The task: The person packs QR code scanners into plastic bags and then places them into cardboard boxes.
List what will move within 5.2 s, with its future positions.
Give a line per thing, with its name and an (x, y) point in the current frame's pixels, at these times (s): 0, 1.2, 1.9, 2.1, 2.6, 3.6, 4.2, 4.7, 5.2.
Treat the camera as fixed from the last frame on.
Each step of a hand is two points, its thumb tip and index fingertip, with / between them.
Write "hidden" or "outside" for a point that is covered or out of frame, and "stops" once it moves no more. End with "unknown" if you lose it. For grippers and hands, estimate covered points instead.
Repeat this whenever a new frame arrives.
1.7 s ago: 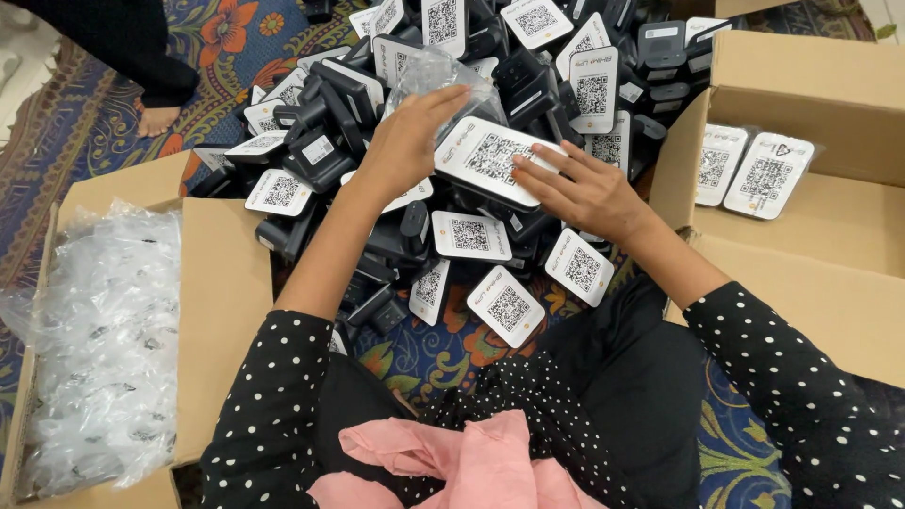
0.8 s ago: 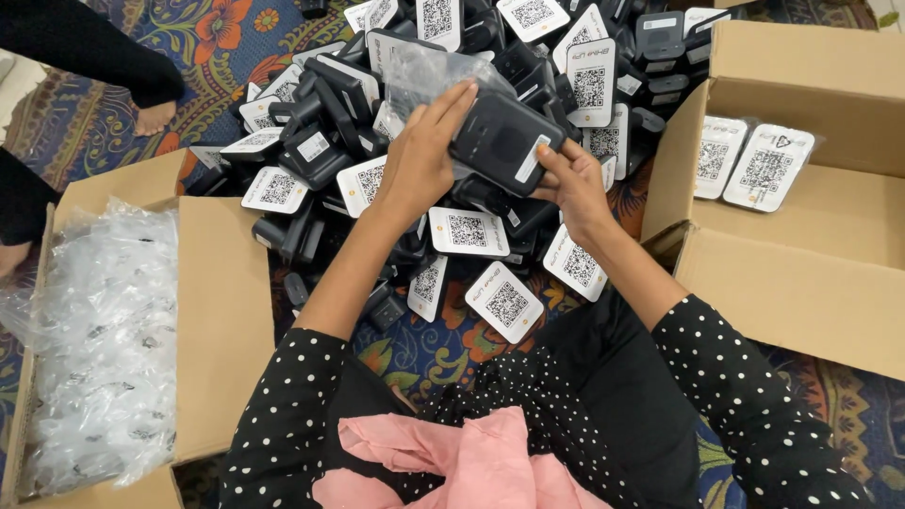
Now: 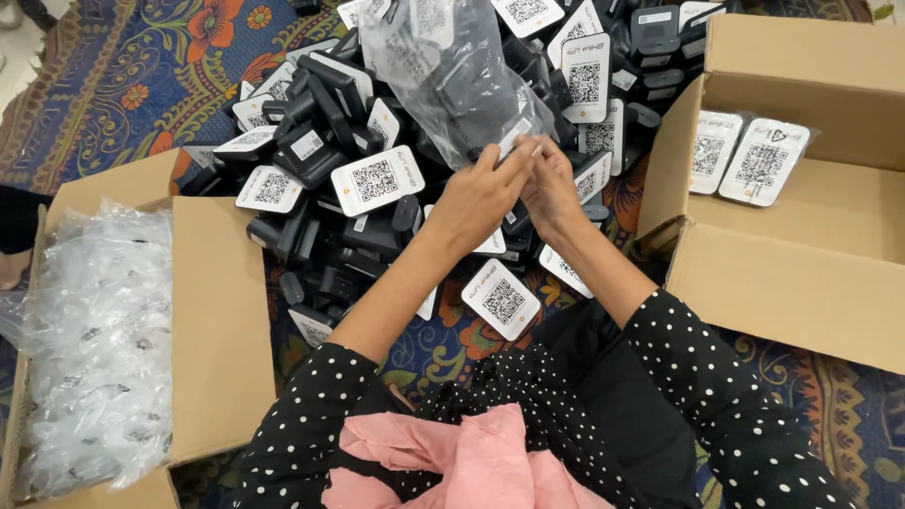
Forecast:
black QR scanner with white face: (488, 106) (470, 201) (486, 219) (491, 225) (508, 189) (715, 206) (684, 213) (691, 207) (691, 207)
clear plastic bag: (452, 78) (471, 187) (483, 205) (491, 218) (505, 189) (715, 206) (684, 213) (691, 207) (691, 207)
left hand: (498, 186)/(529, 149) (458, 156)/(456, 127) (453, 168)/(478, 190) (490, 157)/(475, 191) (481, 174)/(472, 180) (693, 210)/(686, 172) (693, 243)/(690, 212) (482, 168)/(494, 124) (314, 240)/(310, 215)
right hand: (526, 144)/(519, 138) (484, 190)/(486, 163) (488, 220)/(475, 207) (488, 234)/(476, 228) (490, 234)/(479, 222) (721, 226)/(720, 209) (700, 246)/(711, 233) (568, 140)/(576, 121) (344, 255)/(332, 229)

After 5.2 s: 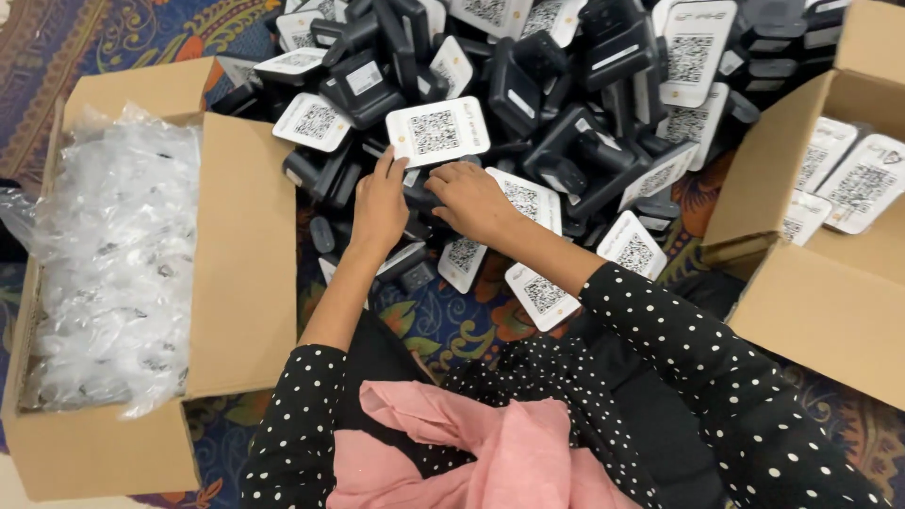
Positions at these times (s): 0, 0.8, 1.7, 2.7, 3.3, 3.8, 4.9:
clear plastic bag: hidden hidden (518, 169) (558, 204) (558, 236) (571, 276) (543, 190)
left hand: (396, 190)/(396, 161) (220, 190)/(198, 175) (467, 181)/(471, 176) (487, 214)/(478, 203) (482, 166)/(480, 158) (505, 168)/(499, 168) (515, 204)/(524, 196)
right hand: (436, 215)/(428, 183) (351, 213)/(312, 192) (584, 181)/(589, 167) (672, 214)/(658, 207) (658, 227)/(579, 202) (643, 252)/(553, 224) (568, 266)/(574, 254)

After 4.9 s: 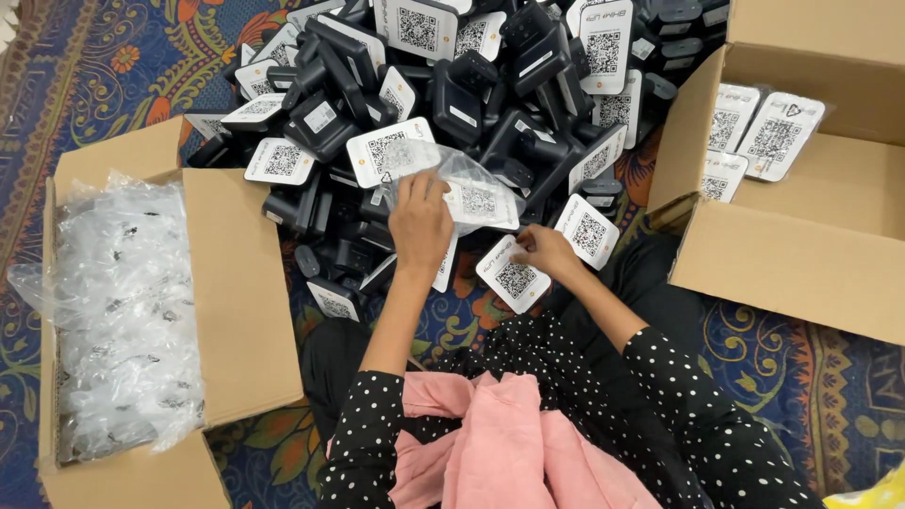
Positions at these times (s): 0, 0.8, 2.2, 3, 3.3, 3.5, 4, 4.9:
black QR scanner with white face: (513, 274) (559, 257) (548, 197) (497, 221) (445, 236) (463, 201) (534, 147) (518, 223)
clear plastic bag: (460, 184) (461, 182) (436, 180) (406, 224) (440, 226) (460, 188) (535, 158) (516, 203)
left hand: (439, 200)/(444, 192) (434, 191)/(446, 167) (491, 216)/(498, 189) (506, 168)/(488, 185) (572, 195)/(552, 202) (587, 208)/(586, 193) (528, 228)/(525, 229) (522, 186)/(520, 166)
right hand: (510, 252)/(516, 240) (577, 235)/(565, 232) (586, 175)/(571, 175) (528, 210)/(512, 187) (491, 240)/(483, 222) (521, 213)/(502, 205) (551, 178)/(537, 154) (557, 160)/(528, 160)

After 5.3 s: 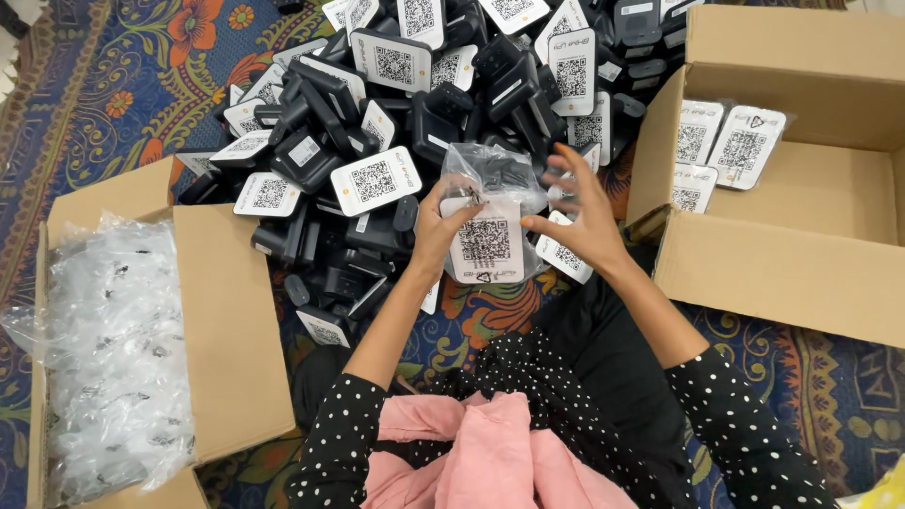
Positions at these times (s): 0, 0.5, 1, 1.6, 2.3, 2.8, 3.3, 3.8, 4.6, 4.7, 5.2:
black QR scanner with white face: (484, 239) (494, 256) (461, 267) (478, 246) (514, 139) (775, 118) (838, 158) (786, 160) (736, 145) stops
clear plastic bag: (488, 219) (490, 242) (461, 259) (478, 240) (514, 133) (780, 109) (835, 154) (784, 157) (736, 145) stops
left hand: (480, 207)/(475, 190) (470, 197)/(484, 208) (445, 196)/(454, 204) (474, 209)/(458, 184) (474, 159)/(477, 149) (717, 147)/(687, 122) (771, 197)/(769, 171) (740, 197)/(738, 176) (299, 215)/(293, 194) (253, 236)/(244, 217) (193, 257)/(171, 256)
right hand: (527, 210)/(562, 144) (501, 205)/(508, 191) (459, 253)/(446, 207) (468, 200)/(468, 185) (525, 169)/(530, 143) (754, 153)/(775, 120) (835, 186)/(863, 133) (784, 190)/(818, 172) (351, 221)/(334, 185) (313, 239)/(292, 207) (236, 277)/(216, 252)

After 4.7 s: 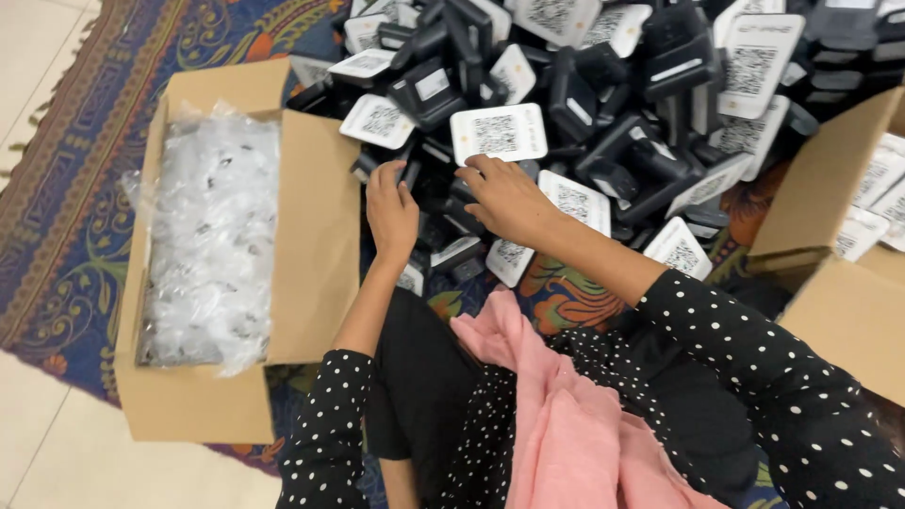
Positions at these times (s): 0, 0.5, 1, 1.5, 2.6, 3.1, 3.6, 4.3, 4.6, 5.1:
black QR scanner with white face: (574, 204) (574, 204) (574, 204) (574, 204) (574, 204) (574, 204) (574, 204) (584, 198) (591, 197) (699, 156)
clear plastic bag: hidden hidden (364, 156) (546, 223) (593, 220) (595, 199) (596, 212) (552, 184) (555, 191) (581, 183)
crumpled clear plastic bag: hidden (227, 129) (193, 113) (348, 144) stops
left hand: (402, 185)/(400, 163) (327, 182)/(308, 176) (387, 178)/(387, 142) (518, 203)/(509, 186) (529, 210)/(525, 171) (516, 205)/(495, 168) (552, 249)/(584, 234) (500, 194)/(509, 210) (506, 209)/(532, 211) (556, 169)/(581, 176)
right hand: (471, 209)/(461, 170) (378, 222)/(364, 192) (433, 187)/(438, 155) (584, 236)/(581, 213) (709, 195)/(690, 189) (673, 168)/(672, 160) (662, 152)/(644, 162) (570, 209)/(552, 222) (585, 201)/(573, 207) (726, 191)/(715, 167)

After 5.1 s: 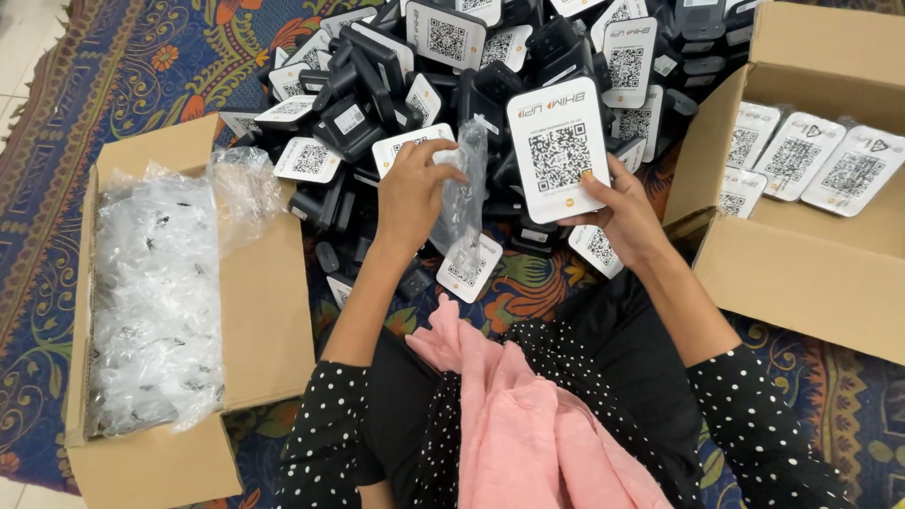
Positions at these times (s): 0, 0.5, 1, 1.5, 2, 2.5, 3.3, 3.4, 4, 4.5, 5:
black QR scanner with white face: (559, 150) (542, 208) (521, 229) (537, 198) (506, 153) (486, 174) (513, 240) (525, 245) (529, 227) (473, 146) (644, 136)
clear plastic bag: (461, 191) (491, 153) (500, 171) (485, 115) (500, 136) (487, 170) (517, 221) (526, 230) (531, 218) (481, 144) (642, 131)
left hand: (436, 182)/(459, 184) (509, 148)/(508, 138) (519, 122)/(514, 114) (507, 150)/(526, 125) (551, 207)/(573, 175) (531, 158)/(545, 126) (501, 154)/(515, 145) (520, 184)/(522, 156) (534, 225)/(506, 178) (442, 155)/(435, 150) (606, 168)/(591, 146)
right hand: (585, 176)/(576, 158) (574, 207)/(559, 182) (554, 228)/(540, 197) (561, 198)/(559, 173) (537, 177)/(532, 171) (517, 178)/(514, 165) (537, 145)/(524, 159) (534, 145)/(520, 156) (513, 169)/(510, 165) (534, 158)/(550, 148) (638, 169)/(661, 119)

